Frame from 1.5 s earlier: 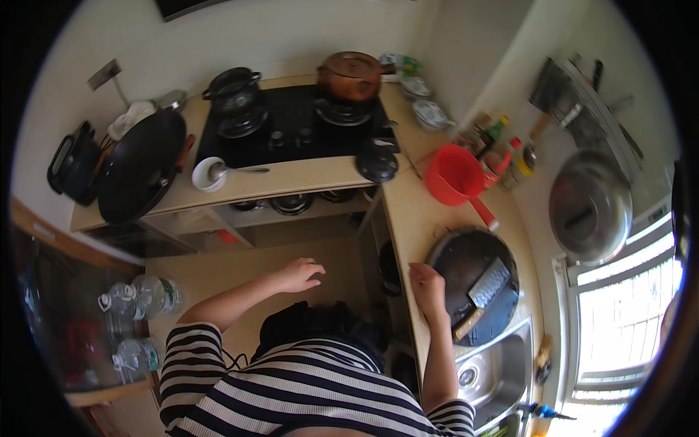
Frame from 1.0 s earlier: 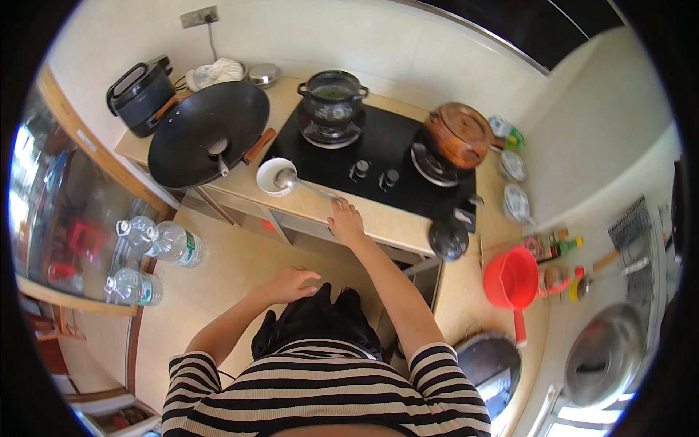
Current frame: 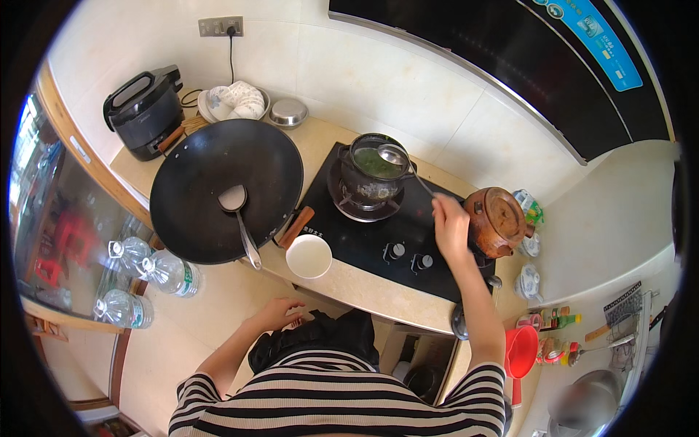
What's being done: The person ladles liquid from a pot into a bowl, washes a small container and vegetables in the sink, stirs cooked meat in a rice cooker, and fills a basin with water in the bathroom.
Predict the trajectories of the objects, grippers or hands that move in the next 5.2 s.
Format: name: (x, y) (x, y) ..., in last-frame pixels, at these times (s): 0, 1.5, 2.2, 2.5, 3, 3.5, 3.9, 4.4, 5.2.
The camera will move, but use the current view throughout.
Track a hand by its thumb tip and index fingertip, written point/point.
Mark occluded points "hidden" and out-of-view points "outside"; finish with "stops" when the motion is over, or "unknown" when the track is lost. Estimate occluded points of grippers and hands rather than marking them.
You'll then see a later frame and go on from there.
metal ladle: (408, 169) (390, 155) (386, 152) (389, 157) (385, 159) (384, 155) (394, 146) (396, 160) (396, 166)
left hand: (301, 316)/(303, 306) (293, 306)/(291, 294) (295, 275)/(282, 256) (297, 273)/(285, 253) (298, 264)/(287, 253) (298, 263)/(287, 253) (293, 267)/(282, 255) (294, 269)/(283, 255) (295, 274)/(286, 253)
right hand: (437, 204)/(437, 200) (398, 165)/(400, 166) (391, 157)/(395, 157) (396, 157)/(395, 159) (393, 160)/(394, 159) (398, 161)/(401, 160) (414, 168)/(409, 160) (411, 172)/(410, 167) (437, 166)/(429, 167)

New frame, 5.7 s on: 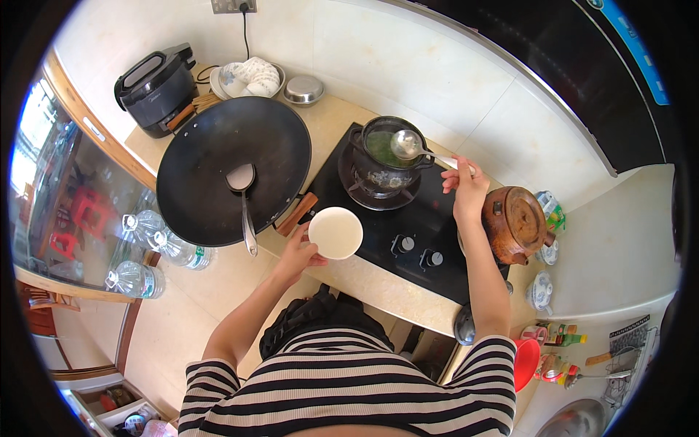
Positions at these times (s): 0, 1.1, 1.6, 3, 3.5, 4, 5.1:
metal ladle: (424, 152) (394, 185) (425, 133) (395, 179) (404, 156) (407, 139) (406, 146)
plain white bowl: (335, 234) (364, 183) (364, 166) (359, 180) (359, 182) (353, 228) (307, 248)
left hand: (316, 248)/(313, 226) (345, 194)/(342, 172) (345, 178)/(341, 157) (341, 192)/(338, 170) (341, 194)/(337, 172) (332, 244)/(331, 219) (293, 267)/(286, 244)
right hand: (460, 160)/(451, 158) (443, 169)/(432, 176) (473, 132)/(463, 136) (434, 168)/(425, 174) (462, 150)/(449, 155) (421, 142)/(420, 140) (411, 144)/(417, 149)

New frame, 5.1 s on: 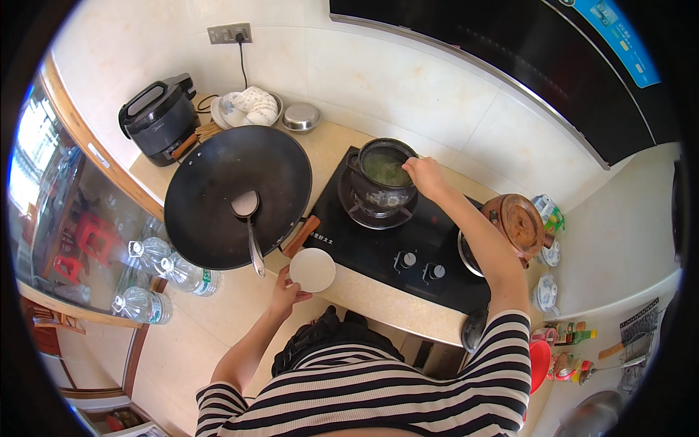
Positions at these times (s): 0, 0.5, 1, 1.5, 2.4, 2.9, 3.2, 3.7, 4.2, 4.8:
metal ladle: (400, 166) (390, 164) (394, 161) (399, 157) (403, 169) (403, 168) (400, 180) (402, 190) (415, 180) (346, 279)
left hand: (299, 288)/(292, 267) (303, 285)/(296, 264) (282, 283)/(286, 280) (264, 322)/(268, 324) (286, 292)/(290, 286) (300, 284)/(296, 271) (302, 283)/(298, 270) (305, 281)/(302, 268) (279, 292)/(286, 295) (266, 307)/(272, 312)
right hand: (405, 163)/(411, 167) (394, 159)/(396, 164) (396, 153)/(397, 163) (400, 155)/(408, 162) (420, 161)/(414, 166) (413, 199)/(412, 189) (415, 214)/(414, 202) (417, 221)/(416, 209) (447, 208)/(439, 201) (377, 293)/(372, 287)

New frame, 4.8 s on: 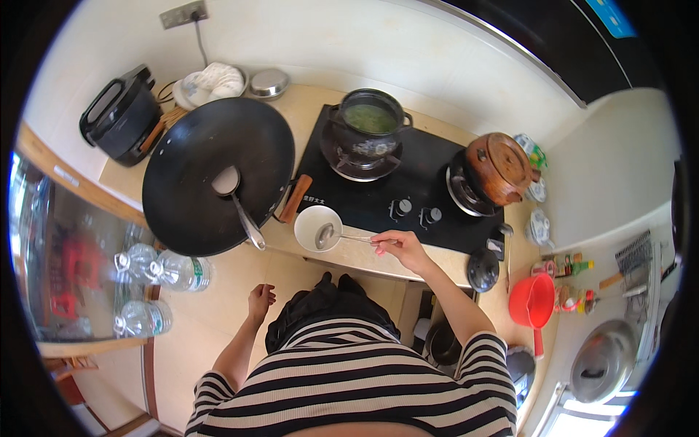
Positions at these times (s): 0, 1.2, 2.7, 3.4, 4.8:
blue and white porcelain oil bowl: (534, 232) (534, 232) (534, 232) (527, 231) (442, 181)
ceramic soup spoon: hidden hidden (540, 228) (545, 237) (457, 180)
left hand: (267, 286)/(273, 290) (344, 283)/(343, 286) (519, 237)/(516, 229) (519, 234)/(517, 221) (421, 193)/(404, 172)
right hand: (381, 245)/(374, 240) (542, 241)/(545, 238) (545, 230)/(545, 229) (553, 260)/(554, 257) (497, 178)/(490, 173)

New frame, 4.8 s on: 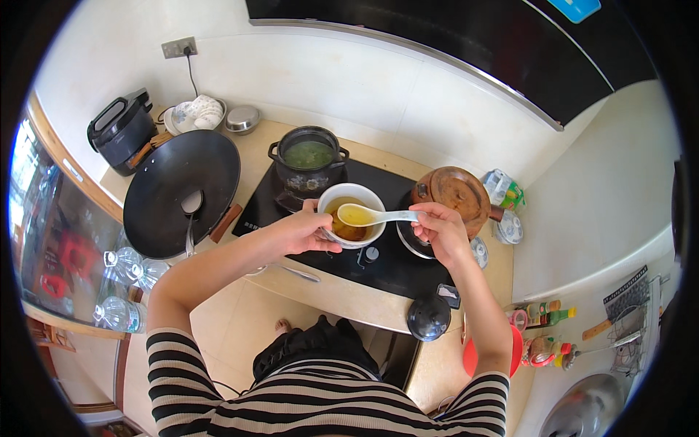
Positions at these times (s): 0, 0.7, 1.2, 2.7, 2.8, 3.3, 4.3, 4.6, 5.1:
blue and white porcelain oil bowl: (351, 216) (301, 181) (293, 197) (360, 228) (390, 244) (456, 272) (495, 282) (499, 283) (502, 288)
ceramic soup spoon: (372, 216) (339, 150) (338, 150) (388, 233) (410, 252) (455, 282) (497, 288) stops
left hand: (331, 227)/(327, 207) (284, 193)/(281, 179) (274, 209)/(273, 194) (338, 237)/(337, 218) (370, 252)/(370, 231) (440, 274)/(439, 256) (486, 290)/(481, 273) (490, 292)/(486, 276) (446, 300)/(448, 301)
right hand: (421, 215)/(414, 210) (371, 141)/(365, 139) (351, 144)/(348, 141) (423, 240)/(419, 232) (447, 265)/(445, 256) (493, 304)/(494, 296) (507, 337)/(512, 332) (512, 322)/(516, 316) (468, 250)/(471, 242)

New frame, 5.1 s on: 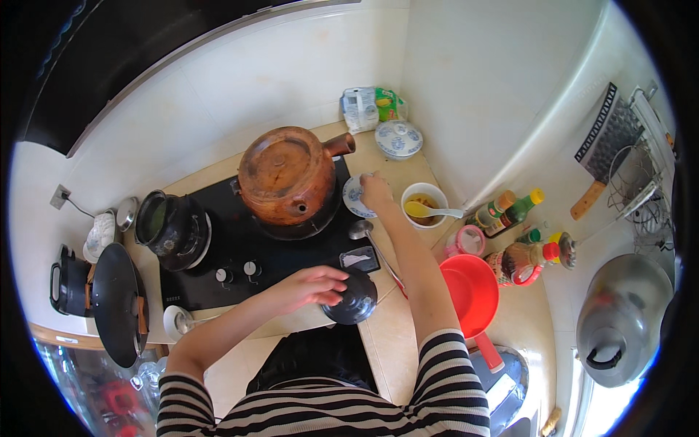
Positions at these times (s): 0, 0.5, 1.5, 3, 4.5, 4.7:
metal ladle: (190, 321) (190, 321) (190, 321) (190, 325) (134, 225) (144, 223)
blue and white porcelain lid: (360, 196) (419, 191) (429, 202) stops
left hand: (333, 282)/(344, 278) (271, 337)/(281, 329) (246, 395)/(246, 389) (274, 423)/(274, 420) (246, 405)/(245, 401) (240, 402)/(240, 398)
right hand: (366, 194)/(365, 182) (418, 189)/(423, 176) (237, 264)/(228, 247) (232, 312)/(230, 304) (158, 218)/(159, 215) (162, 210)/(168, 207)

